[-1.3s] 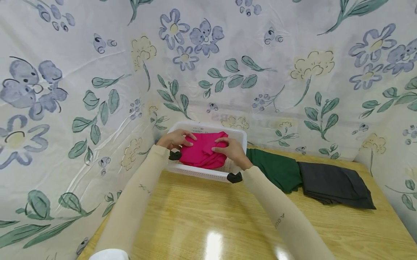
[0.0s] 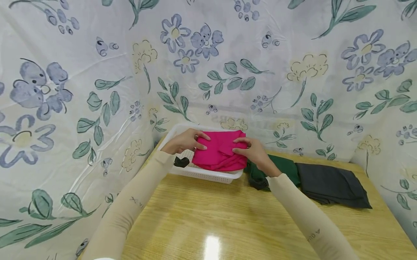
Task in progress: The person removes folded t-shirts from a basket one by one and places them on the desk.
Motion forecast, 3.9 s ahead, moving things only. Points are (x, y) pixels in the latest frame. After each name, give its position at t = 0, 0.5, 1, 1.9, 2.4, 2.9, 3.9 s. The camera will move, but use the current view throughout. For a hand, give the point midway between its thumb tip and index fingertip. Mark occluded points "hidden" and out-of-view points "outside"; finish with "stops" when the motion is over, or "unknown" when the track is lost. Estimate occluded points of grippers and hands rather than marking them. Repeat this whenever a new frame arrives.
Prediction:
folded bright pink t-shirt: (220, 150) (231, 153) (244, 158) (269, 173) (278, 180) (288, 190) (295, 207)
left hand: (198, 144) (209, 147) (221, 152) (243, 166) (252, 172) (260, 182) (267, 198)
right hand: (222, 146) (234, 149) (247, 154) (270, 168) (280, 175) (288, 185) (295, 201)

